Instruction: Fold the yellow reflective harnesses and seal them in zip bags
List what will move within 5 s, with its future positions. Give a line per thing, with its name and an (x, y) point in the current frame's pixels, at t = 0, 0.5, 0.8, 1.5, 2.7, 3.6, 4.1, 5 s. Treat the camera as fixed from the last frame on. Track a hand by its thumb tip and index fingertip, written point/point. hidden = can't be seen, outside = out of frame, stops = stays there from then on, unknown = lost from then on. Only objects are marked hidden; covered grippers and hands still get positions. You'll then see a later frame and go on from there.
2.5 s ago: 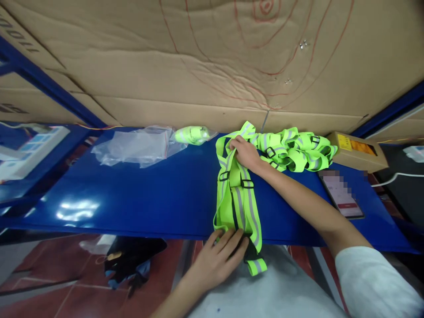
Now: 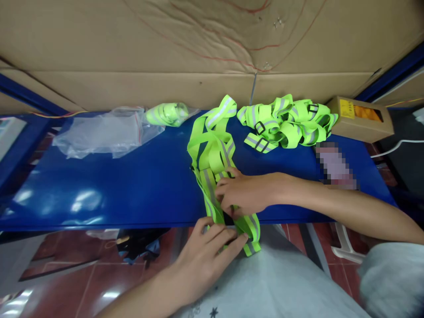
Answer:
yellow reflective harness: (220, 175) (218, 173) (219, 174) (227, 173) (225, 169) (224, 173) (219, 168) (219, 157)
left hand: (229, 243)/(246, 238) (233, 235)/(246, 230) (234, 253)/(250, 243) (236, 254)/(251, 245) (230, 220)/(239, 220) (226, 177)/(238, 157) (230, 193)/(249, 183) (233, 168)/(240, 160)
right hand: (234, 210)/(237, 215) (222, 186)/(224, 191) (231, 205)/(232, 214) (234, 188)/(235, 197) (232, 241)/(231, 206) (239, 230)/(231, 214) (238, 224)/(228, 208) (226, 229)/(220, 195)

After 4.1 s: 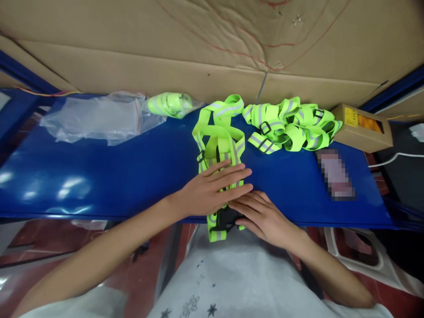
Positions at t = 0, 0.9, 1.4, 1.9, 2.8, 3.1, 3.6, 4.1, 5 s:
yellow reflective harness: (222, 166) (222, 154) (221, 165) (220, 162) (221, 168) (221, 162) (220, 162) (220, 176) (221, 178)
left hand: (232, 192)/(252, 183) (235, 167)/(242, 160) (238, 177)/(237, 171) (242, 177)/(240, 166) (243, 174)/(239, 166) (241, 173)/(243, 171) (239, 166)/(243, 167) (238, 165)/(242, 161) (240, 164)/(234, 160)
right hand: (237, 225)/(228, 207) (224, 229)/(221, 194) (234, 232)/(221, 223) (221, 218)/(225, 215) (222, 224)/(213, 207) (218, 210)/(216, 204) (219, 207)/(216, 186) (221, 222)/(219, 203) (216, 225)/(214, 190)

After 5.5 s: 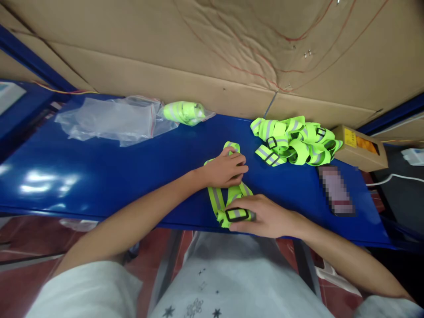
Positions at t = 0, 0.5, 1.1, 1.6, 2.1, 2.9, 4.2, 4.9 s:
yellow reflective harness: (229, 193) (224, 188) (220, 194) (221, 195) (219, 187) (222, 189) (235, 177) (229, 175)
left hand: (243, 175)/(240, 174) (240, 164)/(239, 161) (242, 162)/(238, 161) (245, 168)/(241, 169) (247, 166)/(241, 165) unknown
right hand: (229, 232)/(224, 216) (224, 207)/(224, 196) (223, 221)/(218, 193) (222, 199)/(222, 195) (218, 208)/(218, 181) (216, 201)/(223, 184) (229, 193)/(229, 170) (230, 183)/(227, 166)

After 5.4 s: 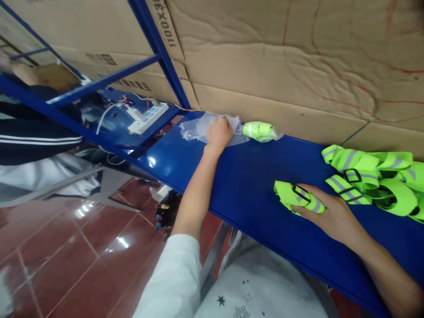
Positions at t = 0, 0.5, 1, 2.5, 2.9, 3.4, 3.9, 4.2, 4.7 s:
yellow reflective harness: (298, 197) (305, 194) (311, 192) (327, 173) (320, 173) (316, 168) (315, 173) (335, 171) (329, 205)
clear zip bag: (224, 129) (291, 163) (297, 158) (314, 151) (313, 161) (316, 166) (317, 172) (334, 173) (331, 199)
left hand: (228, 126)/(229, 126) (299, 174)/(305, 176) (306, 175)/(307, 173) (339, 187)/(334, 180) (340, 194)/(336, 193) (336, 191)/(331, 196) (340, 197)/(329, 209) (342, 182)/(328, 205) (336, 177)/(321, 152)

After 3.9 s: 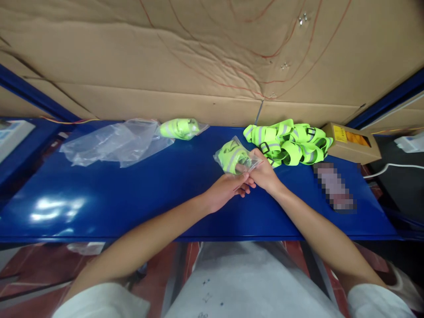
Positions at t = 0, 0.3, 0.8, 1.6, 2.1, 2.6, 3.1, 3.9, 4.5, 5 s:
yellow reflective harness: (233, 157) (237, 153) (243, 184) (241, 187) (242, 189) (244, 189) (245, 193) (249, 200) (247, 203) (242, 205)
clear zip bag: (235, 156) (237, 156) (244, 178) (241, 182) (242, 185) (244, 185) (245, 188) (249, 197) (247, 200) (242, 202)
left hand: (251, 172)/(252, 183) (242, 162)/(240, 185) (238, 159)/(229, 138) (238, 158)/(237, 160) (236, 158)/(238, 164) (236, 156)/(241, 163) (238, 159)/(242, 163) (245, 170)/(251, 171) (248, 176)/(246, 176) (250, 178)/(246, 180)
right hand: (235, 165)/(251, 162) (245, 171)/(250, 148) (252, 154)/(256, 158) (265, 160)/(266, 163) (263, 164)/(264, 166) (268, 160)/(270, 169) (262, 166)/(263, 168) (258, 172)/(258, 174) (255, 176)/(254, 176) (253, 177)/(252, 177)

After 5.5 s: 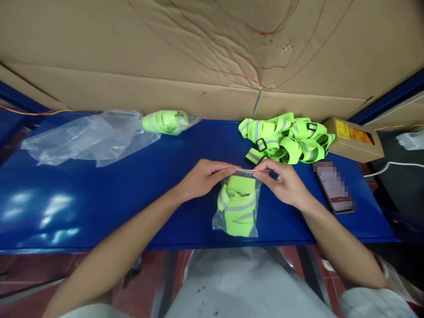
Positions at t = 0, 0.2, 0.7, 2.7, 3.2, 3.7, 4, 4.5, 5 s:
yellow reflective harness: (237, 206) (237, 206) (235, 207) (234, 166) (239, 167) (246, 160) (246, 156) (241, 159) (257, 146)
clear zip bag: (237, 202) (236, 203) (234, 203) (229, 160) (236, 161) (240, 153) (241, 151) (237, 153) (252, 141)
right hand: (254, 173)/(253, 175) (254, 174)/(253, 174) (257, 177)/(253, 175) (246, 184)/(240, 175) (246, 181)/(240, 174) (259, 178)/(249, 170) (255, 174)/(249, 167) (252, 174)/(245, 165) (268, 159)/(258, 162)

